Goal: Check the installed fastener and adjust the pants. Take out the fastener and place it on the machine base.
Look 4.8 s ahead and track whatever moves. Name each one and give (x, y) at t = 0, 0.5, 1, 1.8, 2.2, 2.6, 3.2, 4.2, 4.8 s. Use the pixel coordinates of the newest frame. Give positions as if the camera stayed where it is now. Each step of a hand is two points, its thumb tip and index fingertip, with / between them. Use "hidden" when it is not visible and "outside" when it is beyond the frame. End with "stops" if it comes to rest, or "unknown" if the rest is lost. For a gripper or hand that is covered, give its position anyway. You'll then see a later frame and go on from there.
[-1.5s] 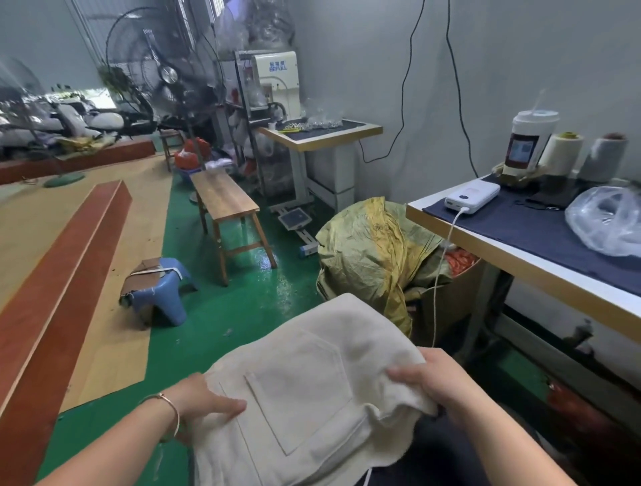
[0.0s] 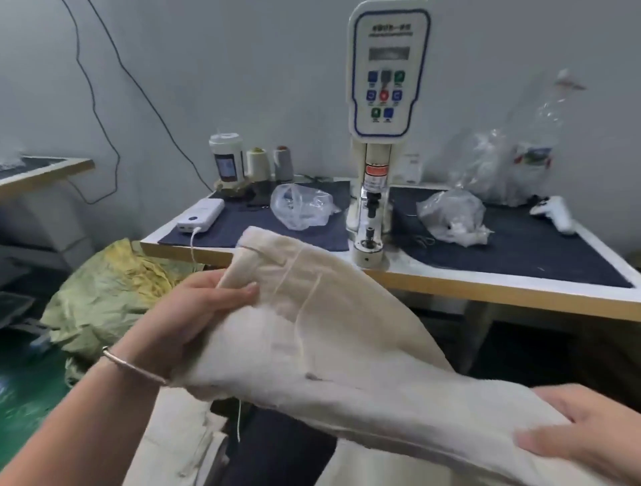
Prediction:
cream pants: (351, 371) (640, 177) (573, 430) (489, 377) (448, 385) (436, 355) (381, 395) hidden hidden
left hand: (266, 301)/(267, 296) (395, 143)/(429, 152) (443, 270)/(446, 275) (397, 266)/(404, 274) (412, 317)/(412, 306) (355, 314)/(362, 306) (300, 379)/(293, 373) (324, 223)/(318, 232) (329, 227)/(326, 233)

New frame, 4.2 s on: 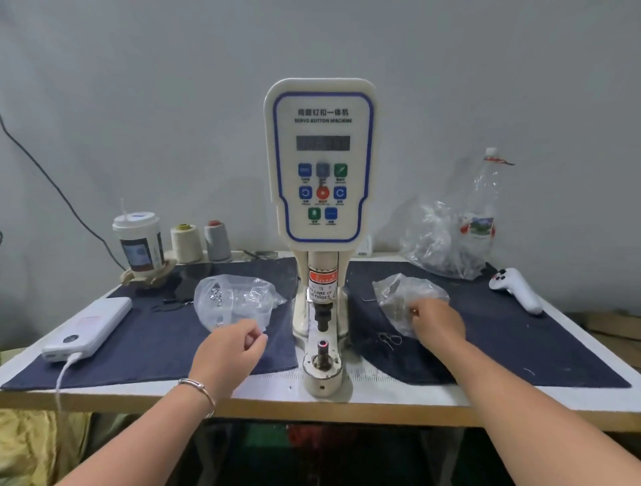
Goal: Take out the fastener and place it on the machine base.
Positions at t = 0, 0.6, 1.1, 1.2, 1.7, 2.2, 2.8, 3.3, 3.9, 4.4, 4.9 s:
small metal rivet cap: hidden hidden hidden hidden hidden hidden (362, 317) (337, 334) (326, 333) stops
left hand: (260, 333)/(251, 348) (269, 332)/(264, 342) stops
right hand: (420, 317)/(412, 325) (411, 315)/(409, 318) (412, 314)/(416, 317) (409, 315)/(414, 318) (419, 322)/(410, 326) (422, 316)/(416, 316) (363, 318)/(362, 315) (338, 339)/(335, 332) (329, 337)/(326, 330) stops

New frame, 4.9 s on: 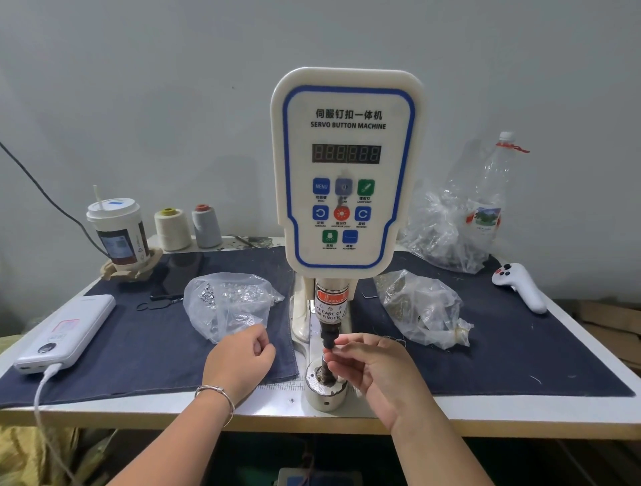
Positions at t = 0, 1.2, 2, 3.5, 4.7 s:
left hand: (265, 343)/(263, 350) (266, 342)/(264, 350) (205, 294)/(208, 301) (208, 299)/(212, 305) (209, 300)/(214, 307)
right hand: (334, 351)/(330, 343) (347, 350)/(344, 332) (403, 344)/(400, 349) stops

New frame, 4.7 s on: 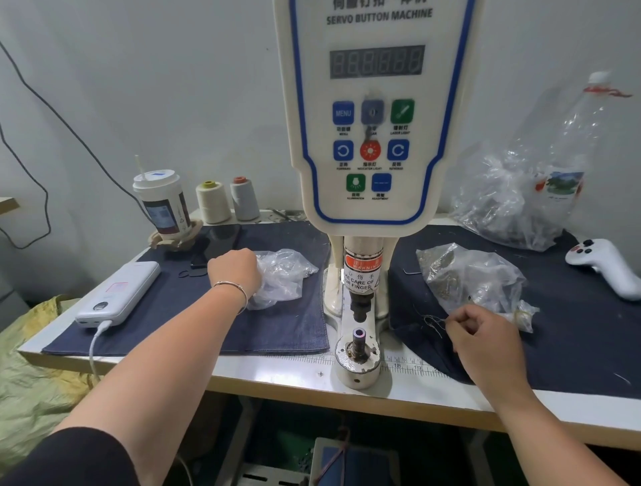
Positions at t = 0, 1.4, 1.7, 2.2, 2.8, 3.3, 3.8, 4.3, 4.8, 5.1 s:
small silver rivet tack: hidden hidden (294, 332) (317, 324) (351, 312) (361, 325) (362, 325) (362, 328) (359, 334) (359, 334)
left hand: (243, 269)/(248, 276) (290, 332)/(288, 334) (289, 335)/(288, 328) (292, 325)/(296, 321) (345, 312)/(350, 314) (359, 321)/(355, 323) (361, 323)/(357, 329) (360, 327)/(362, 326) (316, 379)/(322, 386) outside
right hand: (451, 324)/(447, 332) (452, 323)/(447, 333) (452, 322)/(447, 332) (451, 322)/(449, 334) (451, 323)/(447, 332) (452, 323)/(448, 333) (451, 323)/(447, 331) (451, 322)/(447, 332) (450, 320)/(447, 330) (442, 345)/(439, 349)

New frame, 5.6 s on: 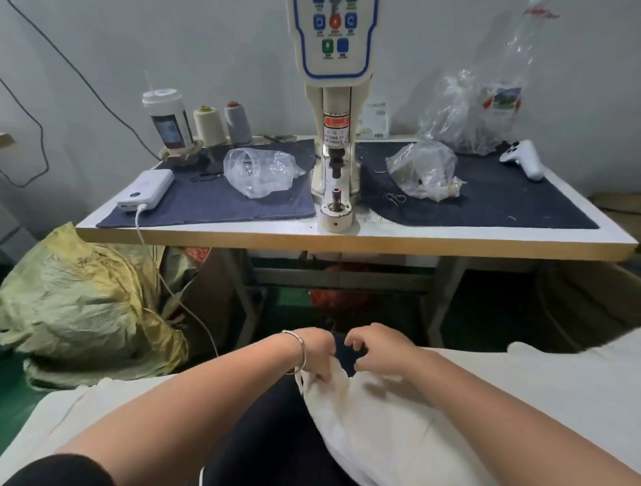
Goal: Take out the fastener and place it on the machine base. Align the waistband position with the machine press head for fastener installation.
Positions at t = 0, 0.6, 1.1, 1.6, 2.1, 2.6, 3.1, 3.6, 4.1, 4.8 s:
cream pants: (391, 426) (422, 360) (431, 267) (407, 272) (378, 260) (371, 248) (363, 251) (359, 253) (356, 261) (360, 256)
left hand: (330, 377)/(323, 367) (330, 290)/(323, 280) (320, 187)/(345, 167) (323, 214)/(342, 210) (308, 190)/(316, 206) (321, 186)/(325, 195) (316, 183)/(316, 202) (315, 184)/(302, 203) (311, 193)/(301, 209) (313, 192)/(302, 209)
right hand: (354, 363)/(342, 343) (349, 245)/(359, 243) (440, 210)/(403, 198) (404, 202)/(386, 197) (370, 189)/(361, 193) (369, 169)/(378, 178) (369, 172)/(395, 186) (371, 175)/(387, 190) (375, 179)/(386, 188) (383, 174)/(392, 196)

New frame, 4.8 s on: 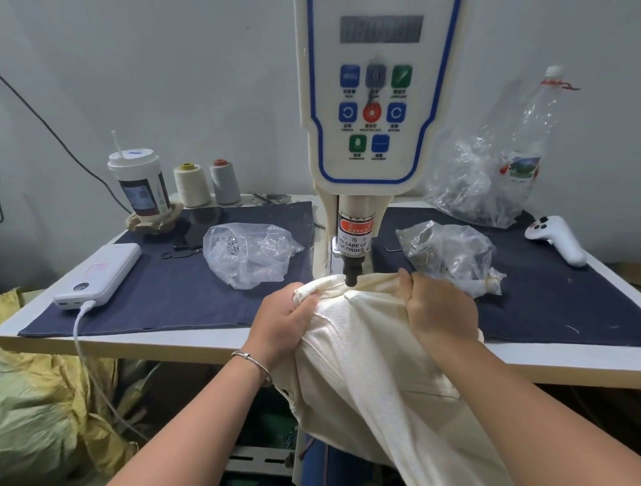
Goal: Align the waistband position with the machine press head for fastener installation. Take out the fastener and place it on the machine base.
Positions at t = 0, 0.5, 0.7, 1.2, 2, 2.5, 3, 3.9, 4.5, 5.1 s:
cream pants: (381, 381) (383, 384) (383, 382) (385, 383) (418, 385) (435, 456) outside outside outside (391, 432)
small metal rivet cap: hidden hidden hidden (350, 297) (346, 315) (369, 454) outside hidden hidden hidden
left hand: (317, 288)/(303, 311) (319, 297)/(308, 314) (316, 298)/(304, 314) (315, 298)/(305, 314) (323, 303)/(320, 319) (320, 409)/(345, 402) outside/(418, 464) (447, 426)/(454, 379) (398, 371)/(392, 348) (280, 350)/(263, 369)
right hand: (406, 267)/(415, 289) (410, 269)/(415, 288) (411, 269)/(415, 288) (411, 270)/(417, 290) (403, 255)/(408, 275) (417, 346)/(398, 363) (406, 438)/(397, 428) (479, 371)/(435, 367) (508, 299)/(485, 293) (453, 274)/(445, 273)

